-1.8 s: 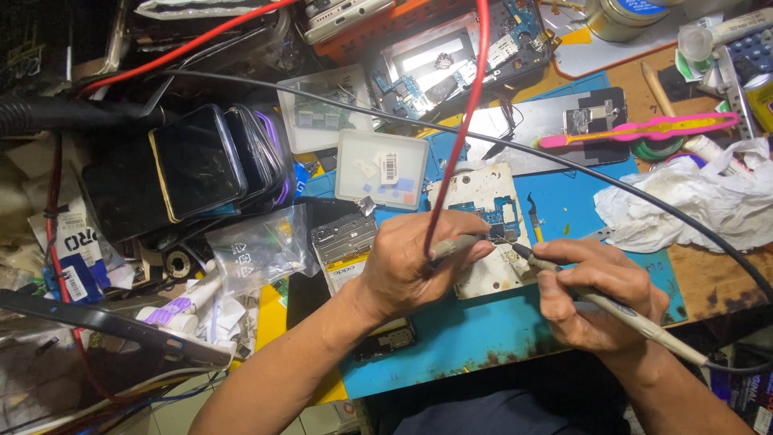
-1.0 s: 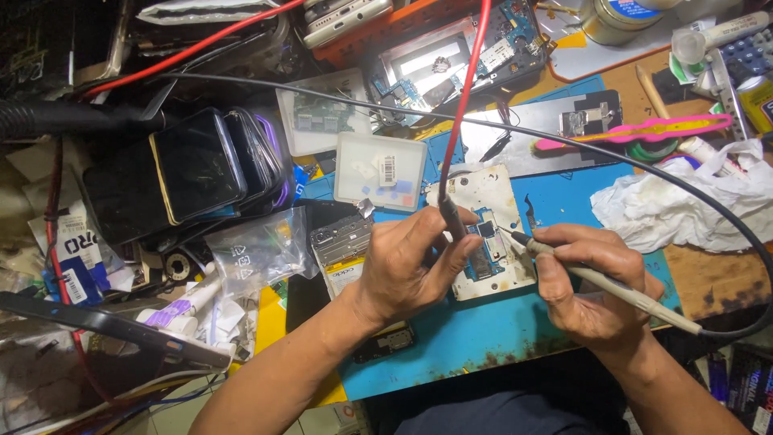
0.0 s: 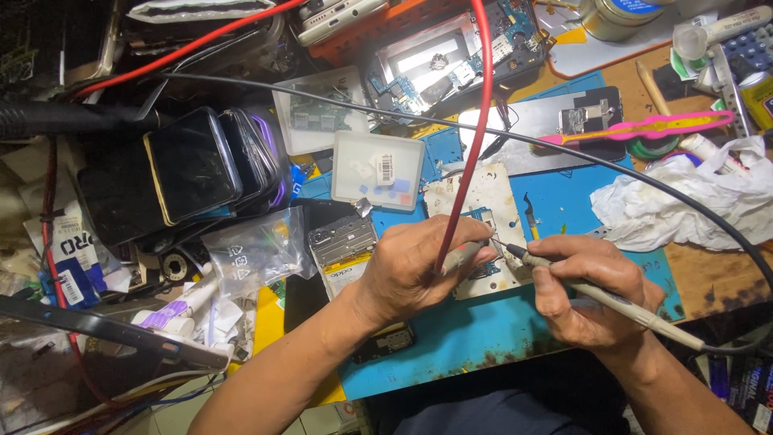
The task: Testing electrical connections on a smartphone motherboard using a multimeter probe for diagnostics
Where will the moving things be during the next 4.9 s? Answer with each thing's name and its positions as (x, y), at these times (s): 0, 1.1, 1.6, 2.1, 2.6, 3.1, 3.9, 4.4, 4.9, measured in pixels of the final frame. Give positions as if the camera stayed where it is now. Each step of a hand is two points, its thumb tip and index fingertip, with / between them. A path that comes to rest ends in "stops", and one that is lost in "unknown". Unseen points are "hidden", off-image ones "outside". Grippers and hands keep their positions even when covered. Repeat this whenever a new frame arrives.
multimeter probe with black lead: (601, 297) (601, 295) (599, 297) (600, 295) (602, 292) (600, 303) (583, 323) (591, 312) (575, 333)
right hand: (536, 269)/(551, 274) (536, 268)/(562, 262) (533, 271)/(552, 268) (536, 270)/(561, 264) (536, 268)/(561, 262) (532, 281)/(550, 278) (527, 299)/(546, 288) (530, 299)/(550, 281) (517, 307)/(533, 295)

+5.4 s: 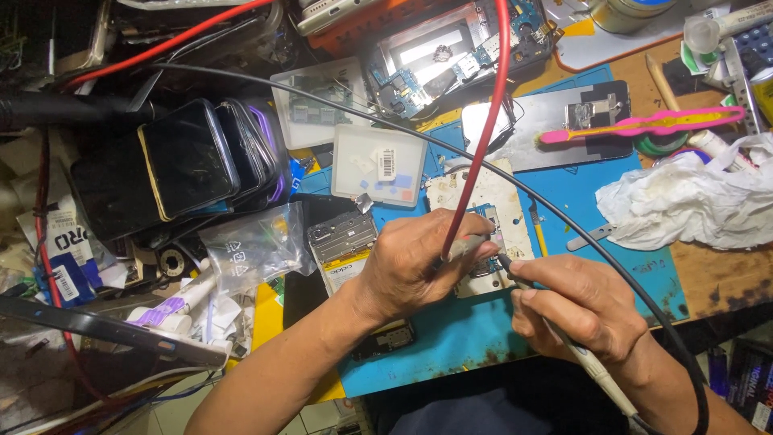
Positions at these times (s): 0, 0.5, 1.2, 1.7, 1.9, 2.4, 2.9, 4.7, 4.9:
multimeter probe with red lead: (465, 245) (465, 246) (464, 246) (463, 245) (463, 245) (464, 246) (465, 245) (429, 207) (423, 204)
multimeter probe with black lead: (570, 344) (570, 344) (569, 340) (569, 343) (569, 343) (587, 317) (588, 315) hidden (629, 149)
left hand: (490, 251)/(482, 232) (491, 252)/(482, 230) (489, 251)/(483, 231) (490, 252)/(482, 230) (490, 250)/(481, 229) (491, 252)/(481, 225) (489, 250)/(482, 228) (463, 226)/(455, 211) (460, 226)/(450, 213)
right hand: (514, 306)/(525, 293) (515, 306)/(526, 294) (516, 308)/(527, 295) (515, 308)/(525, 296) (516, 304)/(526, 293) (530, 294)/(546, 279) (529, 291)/(547, 278) unknown

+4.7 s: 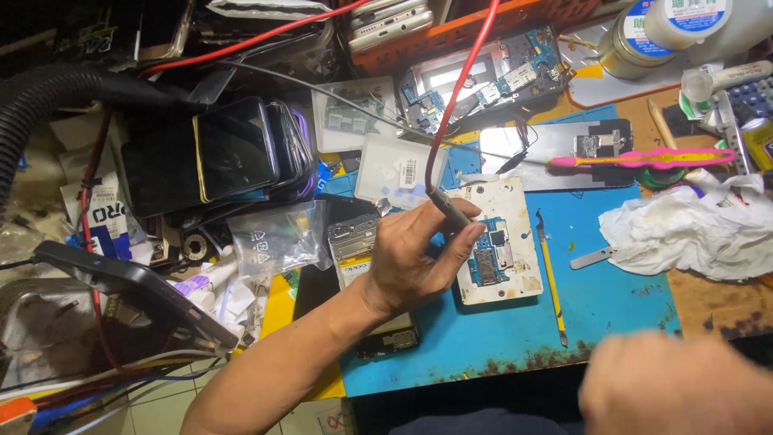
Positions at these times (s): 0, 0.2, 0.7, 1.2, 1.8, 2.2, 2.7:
multimeter probe with red lead: (451, 211) (445, 208) (461, 216) (459, 219) (464, 222) stops
multimeter probe with black lead: hidden (633, 170) (581, 169) (573, 184) stops
left hand: (480, 231)/(474, 217) (477, 230)/(469, 218) (487, 238)/(478, 227) (488, 240)/(479, 223) stops

